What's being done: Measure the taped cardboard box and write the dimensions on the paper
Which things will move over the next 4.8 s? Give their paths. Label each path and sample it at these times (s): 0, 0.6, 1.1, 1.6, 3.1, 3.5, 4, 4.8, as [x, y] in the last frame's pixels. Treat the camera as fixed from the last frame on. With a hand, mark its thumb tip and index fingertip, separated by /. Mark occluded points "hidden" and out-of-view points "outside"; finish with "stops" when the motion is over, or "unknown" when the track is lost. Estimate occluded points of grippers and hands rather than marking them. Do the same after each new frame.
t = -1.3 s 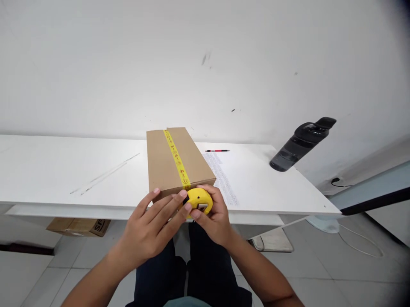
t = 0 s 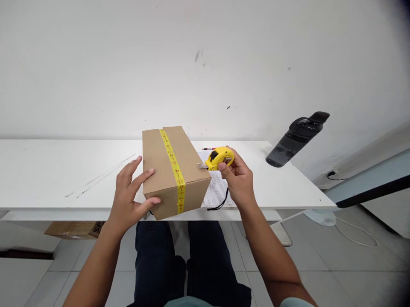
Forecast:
taped cardboard box: [174, 171] [176, 168] [176, 168] [163, 160] [153, 151] stops
yellow tape measure: [220, 158] [229, 193] [226, 217] [225, 186] [221, 184] [217, 182] [217, 183] [215, 179]
red and black pen: [210, 148] [210, 148] [210, 148] [215, 148] [216, 152] [218, 152] [217, 153] [221, 156]
left hand: [159, 198]/[152, 171] [202, 247]/[197, 212] [233, 224]/[227, 208] [236, 187]/[229, 183] [229, 185]/[223, 182] [219, 177]/[212, 176] [218, 175]/[208, 175] [216, 171]/[211, 168]
right hand: [219, 163]/[224, 145] [221, 206]/[233, 180] [246, 163]/[227, 164] [218, 155]/[220, 151] [224, 156]/[226, 155] [225, 156]/[227, 156] [223, 154]/[224, 155] [218, 157]/[219, 156]

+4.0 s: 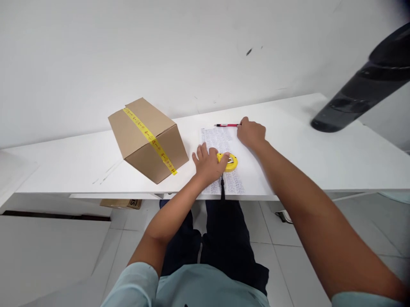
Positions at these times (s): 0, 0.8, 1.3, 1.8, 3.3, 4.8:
taped cardboard box: [148, 139] [148, 139] [148, 139] [148, 139] [148, 139] [119, 155]
red and black pen: [228, 125] [230, 141] [250, 129] [253, 129] [255, 130] [231, 136]
left hand: [229, 153]/[218, 154] [226, 149]/[223, 144] [227, 148]/[223, 145] [227, 150]/[224, 145] [228, 149]/[223, 145] [116, 200]/[93, 189]
right hand: [238, 125]/[241, 125] [228, 130]/[231, 128] [226, 129]/[236, 136] [228, 131]/[234, 138] [229, 131]/[237, 139] [227, 126]/[226, 117]

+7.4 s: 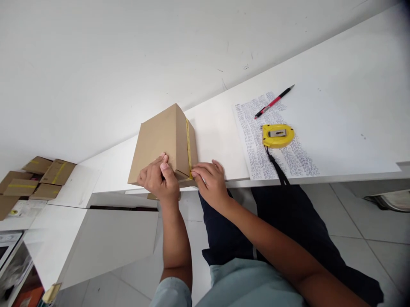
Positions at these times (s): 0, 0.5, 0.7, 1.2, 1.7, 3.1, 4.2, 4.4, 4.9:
taped cardboard box: [163, 145] [159, 148] [159, 150] [156, 152] [156, 150] [166, 156] stops
yellow tape measure: [277, 136] [277, 136] [277, 136] [277, 136] [277, 136] [273, 133] [261, 216] [255, 183] [240, 83]
left hand: [161, 164]/[169, 158] [158, 166]/[169, 160] [158, 167]/[170, 159] [158, 167]/[170, 159] [158, 167]/[170, 159] [161, 182]/[147, 163] [216, 229]/[211, 215] [184, 198]/[183, 201] [148, 180]/[154, 193]
right hand: [195, 171]/[190, 174] [193, 167]/[189, 167] [200, 165]/[197, 158] [194, 176]/[189, 176] [194, 173]/[191, 179] [263, 141]/[270, 119] [256, 296]/[239, 219] [241, 239]/[243, 178] [249, 69]/[249, 76]

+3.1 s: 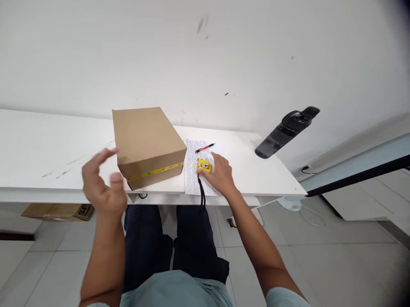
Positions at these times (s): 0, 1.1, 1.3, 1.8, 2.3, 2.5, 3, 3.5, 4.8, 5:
taped cardboard box: [148, 147] [148, 147] [148, 147] [148, 147] [148, 147] [157, 150] [138, 152] stops
yellow tape measure: [205, 166] [202, 209] [203, 187] [204, 127] [203, 133] [204, 135] [180, 160] [208, 201] [165, 180] [183, 158]
left hand: [127, 173]/[115, 150] [182, 208]/[174, 204] [159, 185]/[149, 193] [108, 168]/[101, 188] [142, 163]/[130, 181] [137, 161]/[129, 178] [84, 147]/[77, 165] [174, 210]/[177, 204] [141, 199]/[148, 193] [105, 187]/[106, 182]
right hand: [202, 168]/[207, 157] [200, 250]/[206, 191] [201, 207]/[208, 172] [210, 124]/[206, 128] [207, 134]/[207, 139] [208, 136]/[207, 140] [177, 170]/[183, 162] [208, 215]/[199, 200] [161, 198]/[161, 181] [182, 169]/[187, 152]

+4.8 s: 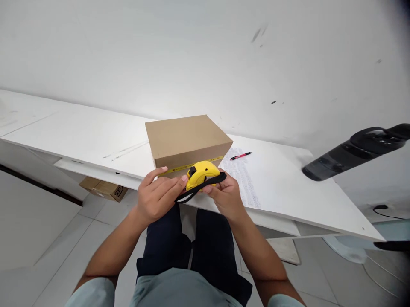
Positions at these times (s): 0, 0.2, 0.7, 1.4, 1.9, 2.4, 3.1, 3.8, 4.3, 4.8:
taped cardboard box: [186, 144] [186, 144] [186, 144] [186, 144] [186, 144] [186, 144] [178, 148] [200, 153] [198, 148] [198, 148]
yellow tape measure: [203, 175] [224, 158] [240, 128] [243, 130] [245, 130] [223, 195] [215, 177] [196, 202] [223, 212] [267, 169]
left hand: [181, 186]/[191, 182] [154, 170]/[158, 165] [149, 163]/[152, 157] [153, 162]/[156, 153] [153, 160]/[156, 154] [209, 202]/[210, 200] [159, 173]/[146, 168] unknown
right hand: [200, 189]/[200, 175] [223, 167]/[228, 152] [240, 133]/[242, 121] [244, 136]/[245, 123] [245, 136]/[246, 124] [227, 204]/[224, 177] [222, 182]/[219, 161] [209, 221]/[205, 185] [230, 234]/[218, 200] [264, 181]/[269, 160]

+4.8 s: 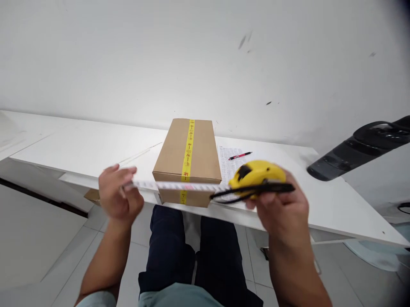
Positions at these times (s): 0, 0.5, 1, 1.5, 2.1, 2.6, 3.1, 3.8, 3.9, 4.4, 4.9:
taped cardboard box: [188, 159] [188, 159] [188, 159] [188, 159] [188, 159] [188, 159] [163, 142] [157, 140] stops
yellow tape measure: [258, 177] [237, 163] [246, 167] [235, 225] [233, 233] [210, 192] [213, 150] [218, 151] stops
red and black pen: [240, 155] [240, 155] [240, 155] [240, 155] [241, 152] [229, 169] [254, 168] [245, 164] stops
sheet of paper with handwriting: [245, 166] [245, 166] [245, 166] [245, 166] [245, 166] [239, 188] [231, 191] [222, 191] stops
left hand: [132, 186]/[131, 176] [145, 182]/[157, 161] [146, 176]/[148, 168] [229, 249]/[222, 220] [232, 248]/[233, 229] [215, 199]/[208, 193] [216, 150]/[214, 151] [220, 152]/[217, 152] stops
right hand: [255, 191]/[260, 167] [231, 176]/[239, 154] [247, 177]/[251, 158] [239, 236]/[228, 208] [254, 153]/[250, 146] [241, 168]/[234, 159] [247, 156]/[246, 161] [226, 164]/[230, 173] stops

